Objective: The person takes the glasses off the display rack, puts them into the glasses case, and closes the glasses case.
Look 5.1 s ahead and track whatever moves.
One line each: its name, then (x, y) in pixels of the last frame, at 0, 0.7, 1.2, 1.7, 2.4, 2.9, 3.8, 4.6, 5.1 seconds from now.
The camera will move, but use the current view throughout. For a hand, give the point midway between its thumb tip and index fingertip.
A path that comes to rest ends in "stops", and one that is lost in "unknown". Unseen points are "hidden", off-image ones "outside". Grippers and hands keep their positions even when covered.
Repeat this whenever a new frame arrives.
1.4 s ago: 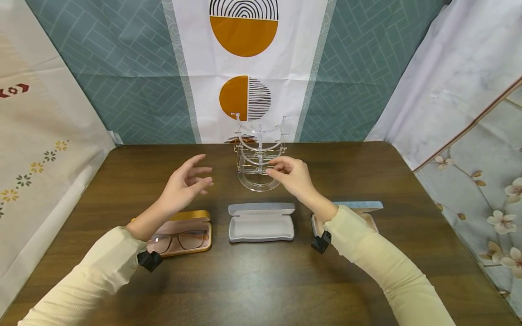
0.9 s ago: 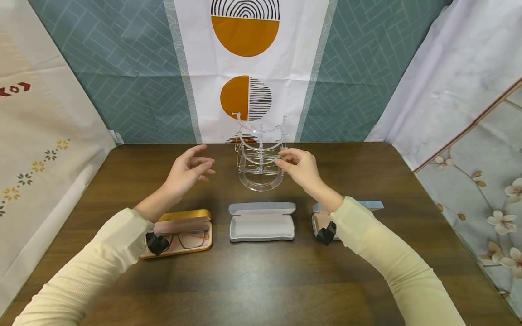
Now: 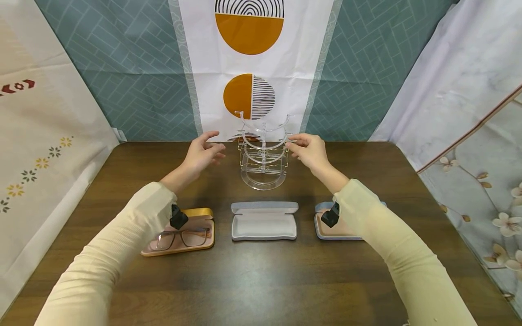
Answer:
gold wire-frame glasses: (263, 149) (263, 149) (263, 148) (263, 148) (264, 147) (263, 150) (262, 161) (262, 168) (262, 174)
left hand: (218, 138) (227, 136) (234, 141) (237, 145) (235, 143) (234, 146) (232, 154) (230, 162) (229, 165)
right hand: (284, 141) (288, 140) (286, 145) (285, 145) (286, 141) (287, 143) (287, 152) (289, 159) (291, 162)

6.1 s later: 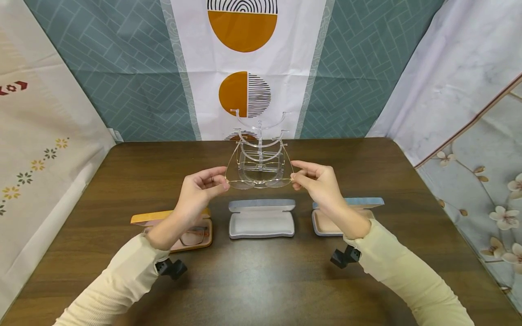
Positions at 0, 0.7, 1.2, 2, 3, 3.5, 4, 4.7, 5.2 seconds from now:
gold wire-frame glasses: (259, 183) (262, 189) (263, 193) stops
left hand: (226, 177) (227, 185) (229, 191) (231, 196) stops
right hand: (290, 169) (292, 175) (294, 178) (294, 181) (293, 183) (294, 184) (293, 184) (288, 187) (288, 189)

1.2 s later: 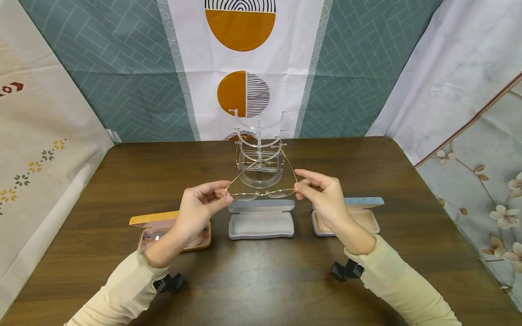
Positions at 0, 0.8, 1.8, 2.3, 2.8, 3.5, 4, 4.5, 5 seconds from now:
left hand: (228, 192) (230, 197) stops
right hand: (293, 178) (293, 181) (293, 183) (293, 184) (292, 185) (287, 187) (288, 189) stops

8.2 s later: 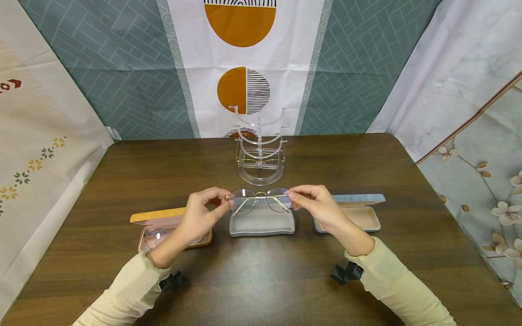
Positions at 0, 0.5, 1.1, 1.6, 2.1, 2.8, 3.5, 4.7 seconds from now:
gold wire-frame glasses: (260, 199) (260, 201) (259, 200) (260, 200) (263, 202) (266, 214) (264, 219) (264, 218)
left hand: (230, 203) (230, 202) (229, 202) (229, 201) (236, 210) (239, 221) stops
right hand: (286, 195) (286, 195) (285, 205) (286, 205) (288, 207) (289, 219) (284, 225) (281, 225)

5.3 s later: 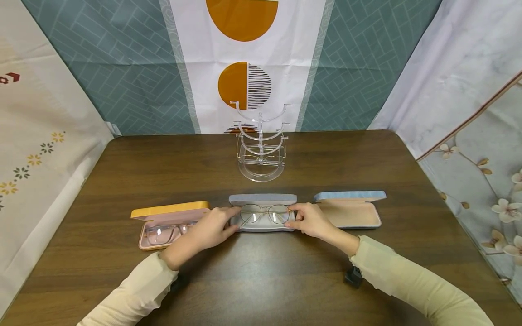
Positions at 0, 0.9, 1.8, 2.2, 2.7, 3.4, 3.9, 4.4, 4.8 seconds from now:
left hand: (238, 219) (227, 212) (233, 193) (236, 193) (239, 199) (239, 202) (239, 205) (238, 208) (238, 210)
right hand: (283, 218) (293, 203) (285, 194) (282, 195) (282, 196) (281, 199) (281, 203) (282, 205) (282, 207)

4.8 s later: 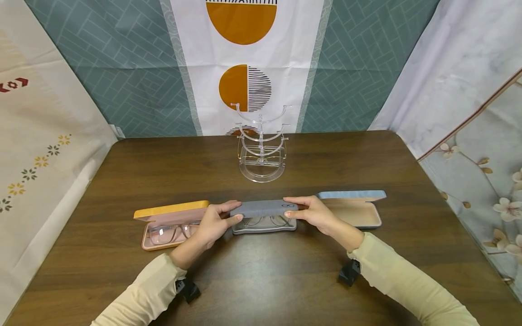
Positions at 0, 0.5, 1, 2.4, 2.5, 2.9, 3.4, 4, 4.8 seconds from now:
left hand: (239, 210) (240, 214) (241, 218) (236, 184) (236, 181) (239, 171) (235, 155) (230, 143) (227, 142)
right hand: (283, 207) (282, 210) (282, 213) (290, 183) (290, 180) (288, 168) (284, 156) (282, 143) (284, 142)

